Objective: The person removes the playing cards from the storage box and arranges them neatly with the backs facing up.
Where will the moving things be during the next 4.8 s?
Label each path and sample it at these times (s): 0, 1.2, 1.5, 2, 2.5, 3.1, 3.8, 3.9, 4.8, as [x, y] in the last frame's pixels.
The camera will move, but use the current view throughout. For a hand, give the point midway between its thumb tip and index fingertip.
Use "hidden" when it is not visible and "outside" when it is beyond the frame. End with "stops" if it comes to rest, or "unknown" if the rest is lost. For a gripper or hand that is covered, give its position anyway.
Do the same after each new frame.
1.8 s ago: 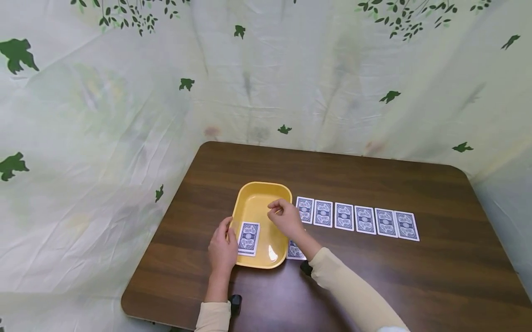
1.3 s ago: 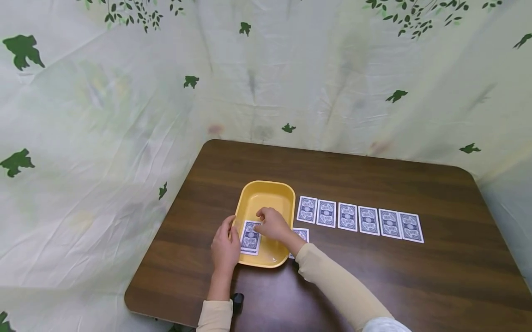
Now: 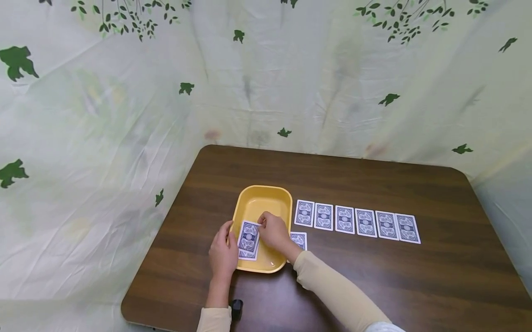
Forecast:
blue-backed playing card: [249, 237] [296, 226] [310, 233] [323, 241] [322, 245] [321, 250] stops
right hand: [252, 226] [301, 212] [313, 217] [326, 225] [324, 232] [325, 232] [319, 222] [317, 220] [269, 217]

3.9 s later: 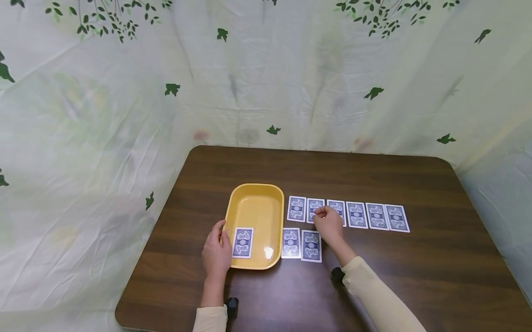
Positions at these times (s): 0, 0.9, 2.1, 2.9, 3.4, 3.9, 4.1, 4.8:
blue-backed playing card: [243, 243] [243, 243] [242, 243] [243, 238] [246, 226] [268, 218] [280, 217] [325, 226]
right hand: [308, 215] [260, 215] [243, 233] [249, 230] [248, 217] [271, 206] [283, 204] [326, 211]

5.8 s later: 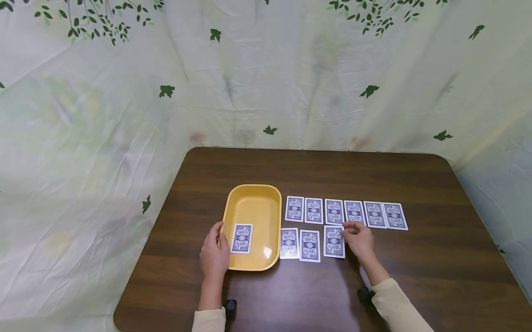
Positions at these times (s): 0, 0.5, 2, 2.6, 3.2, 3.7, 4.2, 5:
right hand: [335, 229] [334, 233] [300, 211] [253, 218] [240, 232] [243, 240] [239, 238] [245, 230]

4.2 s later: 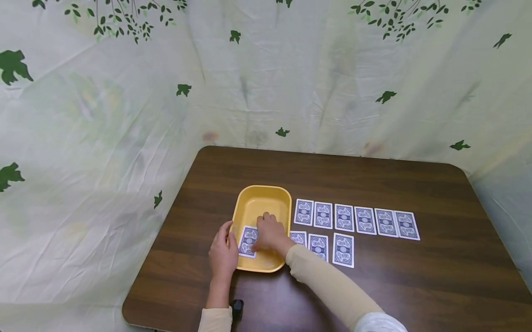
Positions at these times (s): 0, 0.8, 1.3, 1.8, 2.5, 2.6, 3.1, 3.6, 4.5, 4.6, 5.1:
blue-backed playing card: [249, 242] [252, 236] [250, 230] [270, 219] [322, 225] [329, 226] [371, 241] [373, 251] stops
right hand: [247, 238] [254, 230] [252, 219] [275, 209] [326, 210] [334, 210] [373, 223] [375, 236] [369, 240] stops

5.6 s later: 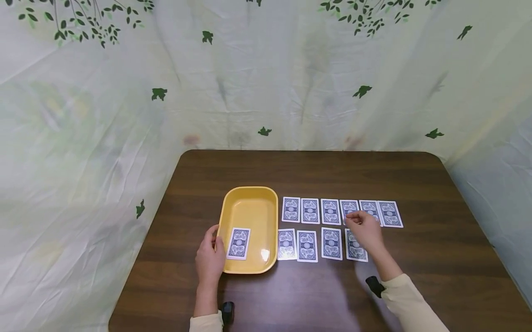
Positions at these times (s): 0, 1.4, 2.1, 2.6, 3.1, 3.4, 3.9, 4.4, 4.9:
blue-backed playing card: [239, 243] [239, 243] [238, 243] [237, 242] [236, 240] [242, 233] [286, 227] [340, 229] [381, 241]
right hand: [338, 219] [246, 224] [237, 237] [238, 237] [237, 227] [241, 220] [284, 208] [340, 210] [383, 223]

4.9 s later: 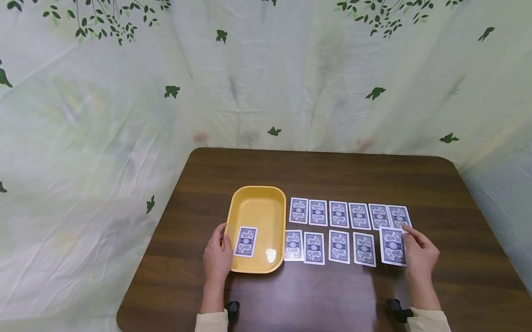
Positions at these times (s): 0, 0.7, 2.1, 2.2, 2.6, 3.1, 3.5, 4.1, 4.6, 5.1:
blue-backed playing card: [393, 246] [405, 261] [391, 259] stops
right hand: [395, 227] [405, 243] [392, 248] [392, 247] [379, 231] [299, 213] [251, 226] [243, 239] [247, 235] [247, 223]

